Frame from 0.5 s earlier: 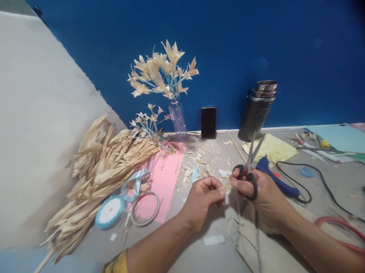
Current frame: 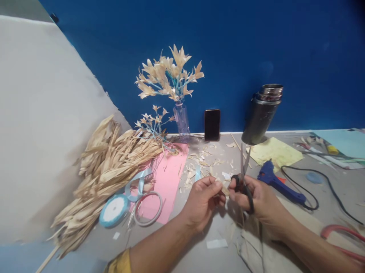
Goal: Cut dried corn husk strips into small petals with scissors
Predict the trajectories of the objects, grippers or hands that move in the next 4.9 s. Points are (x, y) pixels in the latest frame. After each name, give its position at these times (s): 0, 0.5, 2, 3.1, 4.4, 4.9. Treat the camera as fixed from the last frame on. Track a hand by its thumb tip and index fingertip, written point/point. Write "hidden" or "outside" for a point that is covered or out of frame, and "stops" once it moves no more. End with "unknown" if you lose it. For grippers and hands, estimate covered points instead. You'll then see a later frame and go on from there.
black-handled scissors: (242, 179) (229, 192) (225, 196) (226, 197) (239, 185) (227, 204)
small corn husk piece: (225, 190) (215, 179) (211, 175) (209, 174) (223, 187) (207, 179)
left hand: (225, 184)/(221, 191) (222, 183)/(215, 185) (217, 180)/(210, 181) (215, 178)/(208, 182) (221, 183)/(214, 186) (208, 176)/(201, 179)
right hand: (226, 193)/(231, 189) (221, 203)/(225, 209) (218, 208)/(230, 220) (220, 212)/(234, 220) (228, 196)/(230, 200) (225, 219)/(234, 234)

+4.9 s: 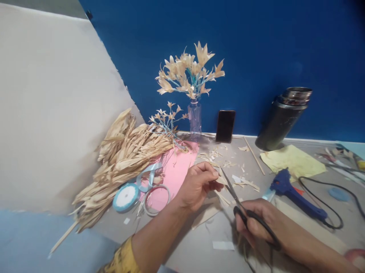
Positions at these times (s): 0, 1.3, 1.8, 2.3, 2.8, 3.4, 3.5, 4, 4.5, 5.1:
black-handled scissors: (240, 206) (241, 204) (243, 203) (246, 191) (267, 184) (241, 200) (239, 203) (239, 202) (261, 188) (240, 203)
small corn husk piece: (221, 178) (220, 175) (220, 175) (225, 179) (239, 189) (224, 181) (223, 181) (221, 182) (237, 201) (223, 181)
left hand: (222, 175)/(214, 178) (224, 175)/(216, 177) (223, 173)/(215, 176) (225, 174)/(218, 177) (239, 188)/(235, 186) (229, 187)/(224, 189) (228, 188)/(224, 190) (225, 188)/(220, 188) (239, 198)/(233, 198) (223, 178)/(218, 181)
right hand: (238, 220)/(244, 238) (237, 221)/(255, 229) (237, 220)/(260, 226) (235, 202)/(252, 215) (243, 192)/(246, 190) (232, 210)/(245, 225) (230, 216)/(247, 230) (231, 214)/(251, 230) (241, 196)/(244, 194) (232, 217)/(239, 225)

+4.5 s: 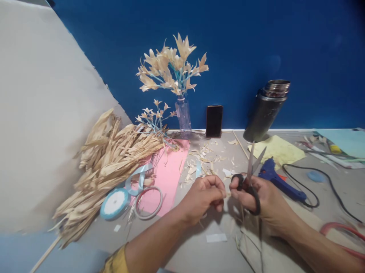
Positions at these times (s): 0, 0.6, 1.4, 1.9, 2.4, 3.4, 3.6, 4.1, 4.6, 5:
black-handled scissors: (248, 180) (229, 197) (229, 196) (228, 194) (227, 192) (249, 182) (258, 180) (258, 181) (258, 176) (260, 171)
small corn husk piece: (226, 195) (212, 177) (207, 170) (210, 169) (209, 169) (231, 194) (235, 198) (235, 199) (236, 190) (227, 155)
left hand: (228, 192)/(223, 193) (211, 174)/(208, 177) (212, 172)/(207, 173) (212, 170)/(207, 175) (212, 169)/(208, 174) (236, 195)/(228, 196) (230, 195)/(227, 198) (237, 204)/(229, 201) (223, 177)/(227, 187) (229, 151)/(224, 157)
right hand: (230, 190)/(233, 187) (222, 211)/(229, 217) (224, 211)/(240, 218) (217, 204)/(233, 216) (219, 203)/(235, 215) (227, 197)/(235, 191) (230, 201)/(239, 196) (232, 202)/(241, 197) (236, 191)/(241, 187) (243, 184)/(243, 181)

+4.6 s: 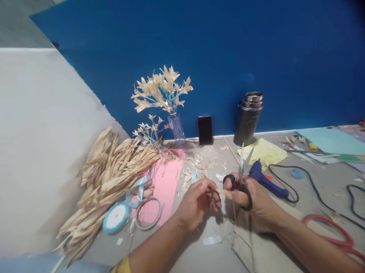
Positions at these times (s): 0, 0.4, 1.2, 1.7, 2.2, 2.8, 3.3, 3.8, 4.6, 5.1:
black-handled scissors: (240, 179) (242, 175) (250, 163) (244, 167) (237, 173) (229, 180) (221, 200) (231, 185) (232, 179) (232, 178)
small corn husk piece: (223, 193) (215, 162) (206, 145) hidden hidden hidden hidden hidden hidden hidden
pale corn husk strip: hidden hidden (202, 201) (197, 205) (197, 203) (212, 197) (219, 208) (222, 205) (216, 196) (197, 205)
left hand: (211, 183)/(216, 191) (217, 158)/(213, 164) (206, 145)/(207, 149) (189, 209)/(190, 210) (189, 206)/(190, 207) (202, 205)/(207, 200) unknown
right hand: (222, 194)/(228, 190) (228, 187)/(230, 184) (235, 171)/(237, 174) (231, 174)/(235, 176) unknown

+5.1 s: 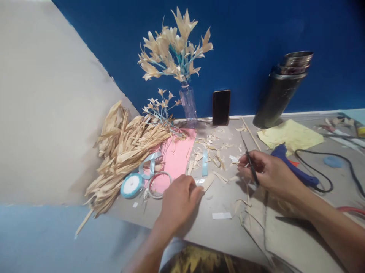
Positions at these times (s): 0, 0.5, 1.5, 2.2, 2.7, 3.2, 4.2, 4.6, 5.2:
black-handled scissors: (249, 159) (249, 160) (230, 184) (230, 187) (241, 168) (233, 176) (254, 159) (254, 159) (267, 155)
pale corn husk strip: (208, 183) (208, 183) (215, 168) (209, 176) (206, 144) (218, 155) (236, 167) (238, 168) (239, 168)
left hand: (196, 186)/(193, 190) (202, 192)/(202, 196) (209, 173)/(206, 178) (209, 165)/(210, 171) (209, 146)/(203, 148) (221, 151)/(213, 154) (235, 167)/(228, 167) (240, 167)/(233, 171) (238, 166)/(232, 168)
right hand: (238, 168)/(240, 167) (237, 170)/(241, 167) (232, 203)/(237, 202) (232, 194)/(240, 200) (231, 176)/(237, 183) (223, 185)/(239, 195) (233, 171)/(238, 166) (234, 171)/(239, 167) (246, 167)/(245, 165)

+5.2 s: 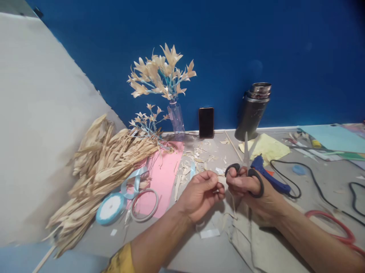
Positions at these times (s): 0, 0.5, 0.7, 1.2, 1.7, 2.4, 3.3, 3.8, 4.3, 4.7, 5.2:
black-handled scissors: (246, 168) (244, 169) (244, 168) (243, 169) (245, 170) (244, 170) (220, 188) (221, 192) (221, 192) (226, 181) (242, 171)
pale corn husk strip: (222, 182) (228, 183) (226, 182) (226, 183) (225, 185) (228, 190) (204, 170) (202, 170) (200, 169) (202, 170) (223, 184)
left hand: (222, 180)/(217, 182) (226, 182)/(220, 186) (223, 180)/(218, 184) (223, 181)/(218, 185) (217, 176)/(221, 185) (227, 187)/(222, 191) (205, 170)/(201, 172) (202, 171)/(199, 172) (202, 171)/(198, 172) (207, 172)/(202, 172) (224, 185)/(219, 187)
right hand: (230, 180)/(229, 178) (230, 182)/(228, 180) (229, 181)/(225, 177) (228, 182)/(227, 178) (226, 184)/(227, 182) (230, 187)/(230, 183) (218, 198)/(219, 205) (213, 205)/(226, 213) (214, 207)/(233, 215) (215, 194)/(223, 196) (224, 182)/(227, 179)

